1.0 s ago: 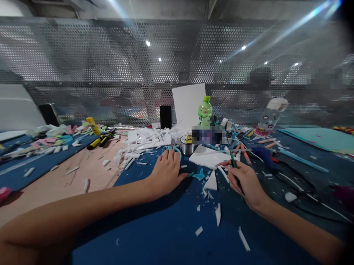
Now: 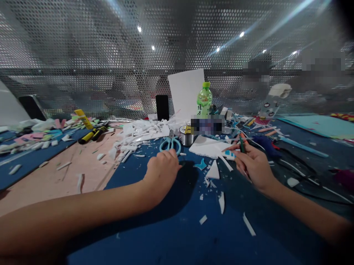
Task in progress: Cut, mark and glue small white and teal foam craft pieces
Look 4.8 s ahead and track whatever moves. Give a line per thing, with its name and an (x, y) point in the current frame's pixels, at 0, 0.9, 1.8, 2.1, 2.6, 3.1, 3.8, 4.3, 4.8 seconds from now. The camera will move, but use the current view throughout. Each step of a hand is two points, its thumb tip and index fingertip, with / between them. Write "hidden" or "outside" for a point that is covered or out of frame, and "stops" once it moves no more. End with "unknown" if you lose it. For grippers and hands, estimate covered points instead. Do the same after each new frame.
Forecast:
green pencil: (243, 148) (251, 142) (223, 156) (234, 154) (260, 184) stops
white foam sheet with teal stripes: (210, 148) (217, 149) (211, 149) (214, 148) (214, 148) (212, 147) (213, 131) (208, 153) (205, 130)
small white and teal rounded foam piece: hidden (192, 158) (192, 159) (202, 179) (197, 166) (194, 171) stops
left hand: (179, 163)/(170, 160) (192, 164)/(195, 154) (193, 166)/(194, 149) (198, 182)/(210, 171) (194, 172)/(203, 157) (194, 175)/(208, 160) (188, 158)/(192, 145) (191, 157)/(193, 134) (179, 145)/(192, 135)
right hand: (233, 151)/(230, 149) (243, 143)/(244, 139) (227, 158)/(228, 157) (235, 160)/(240, 163) (251, 146)/(256, 145) (225, 163)/(223, 143) (239, 146)/(231, 136) (239, 152)/(223, 145) (238, 148)/(242, 134)

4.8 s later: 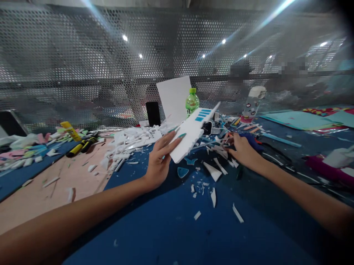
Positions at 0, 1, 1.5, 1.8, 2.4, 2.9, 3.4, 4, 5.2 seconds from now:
white foam sheet with teal stripes: (191, 133) (148, 162) stops
white marker with blue end: hidden hidden (211, 158) (190, 205) (194, 192) (186, 223) (205, 176) (236, 152) hidden
translucent blue marker cap: hidden hidden (208, 140) (196, 171) (201, 163) (177, 204) (200, 158) (222, 149) hidden
left hand: (171, 149)/(181, 138) (187, 176)/(185, 156) (191, 177)/(191, 159) (184, 170)/(187, 156) (181, 175)/(196, 156) (180, 165)/(183, 152) (178, 163)/(180, 151) (190, 179)/(195, 156) (179, 170)/(179, 174)
right hand: (226, 147)/(228, 134) (230, 149)/(217, 137) (210, 172)/(205, 150) (200, 244)/(183, 187) (203, 207)/(189, 185) (192, 258)/(186, 247) (195, 184)/(195, 170) (226, 145)/(216, 151) unknown

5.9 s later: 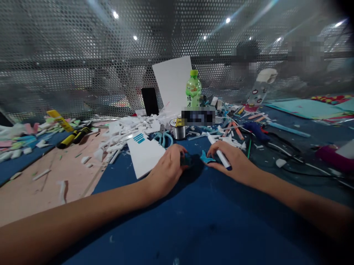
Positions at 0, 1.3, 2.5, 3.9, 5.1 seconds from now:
small white and teal rounded foam piece: (186, 159) (189, 166) (196, 166) (191, 169) (191, 168)
pointed teal foam cutout: (206, 158) (206, 149) (206, 149) hidden hidden
white marker with blue end: (222, 157) (224, 160) (226, 158) (196, 142) (196, 146)
left hand: (183, 164)/(185, 160) (190, 175)/(191, 164) (183, 168)/(183, 170) (188, 179)/(184, 159) (188, 175)/(186, 160)
right hand: (211, 164)/(211, 157) (213, 167)/(213, 161) (215, 162)/(213, 160) (189, 154)/(190, 155) (189, 158)/(191, 160)

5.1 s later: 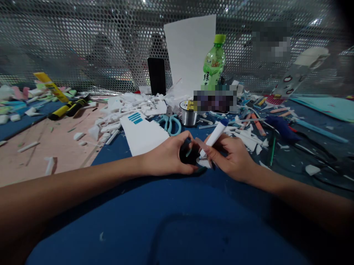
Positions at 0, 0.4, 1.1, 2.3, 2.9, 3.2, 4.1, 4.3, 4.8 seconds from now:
small white and teal rounded foam piece: (204, 162) (204, 162) (204, 163) (201, 149) (199, 152) (199, 152) (203, 160) (202, 157) (201, 158)
white marker with blue end: (215, 135) (214, 136) (211, 138) (246, 158) (248, 160) (250, 160) (276, 143) (271, 140) (263, 145)
left hand: (199, 170)/(198, 151) (198, 169)/(198, 151) (198, 169)/(197, 151) (202, 165)/(183, 147) (197, 159)/(179, 146) (197, 158)/(180, 146) (203, 168)/(194, 156) (206, 165)/(199, 152) (188, 146)/(192, 141)
right hand: (204, 150)/(204, 152) (203, 150)/(203, 153) (201, 151)/(197, 152) (224, 156)/(229, 162) (219, 160)/(228, 164) (222, 156)/(229, 162) (251, 134)/(253, 143) (247, 130)/(250, 141) (265, 131)/(240, 139)

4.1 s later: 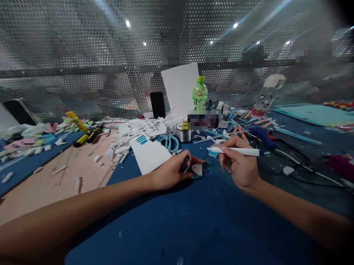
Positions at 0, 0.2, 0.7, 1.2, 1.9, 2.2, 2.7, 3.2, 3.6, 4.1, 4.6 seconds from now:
white foam sheet with teal stripes: (149, 154) (149, 154) (149, 154) (149, 154) (149, 154) (149, 154) (149, 154) (149, 154) (142, 148) (151, 128) (163, 139)
white marker with blue end: (237, 151) (234, 149) (226, 153) (224, 160) (214, 160) (214, 176) (203, 186) (202, 161) (211, 157) (216, 153) (224, 161)
translucent blue marker cap: hidden hidden (181, 152) (189, 158) (192, 165) (192, 172) (192, 186) (190, 156) (202, 152) (210, 148) (210, 149)
left hand: (195, 175)/(188, 166) (197, 172)/(191, 162) (183, 159)/(186, 154) (187, 161)/(192, 160) (190, 170)/(193, 168) (190, 177)/(191, 179) (192, 193)/(192, 193) (193, 175)/(187, 157) (168, 166)/(159, 144) (136, 132)/(143, 122) (153, 154)/(163, 139)
right hand: (223, 146)/(226, 152) (220, 144)/(224, 151) (228, 143)/(215, 150) (221, 156)/(217, 161) (208, 162)/(211, 164) (207, 176)/(210, 180) (208, 186)/(211, 194) (206, 167)/(210, 170) (216, 159)/(218, 160) (219, 153)/(220, 147) (195, 177)/(191, 155)

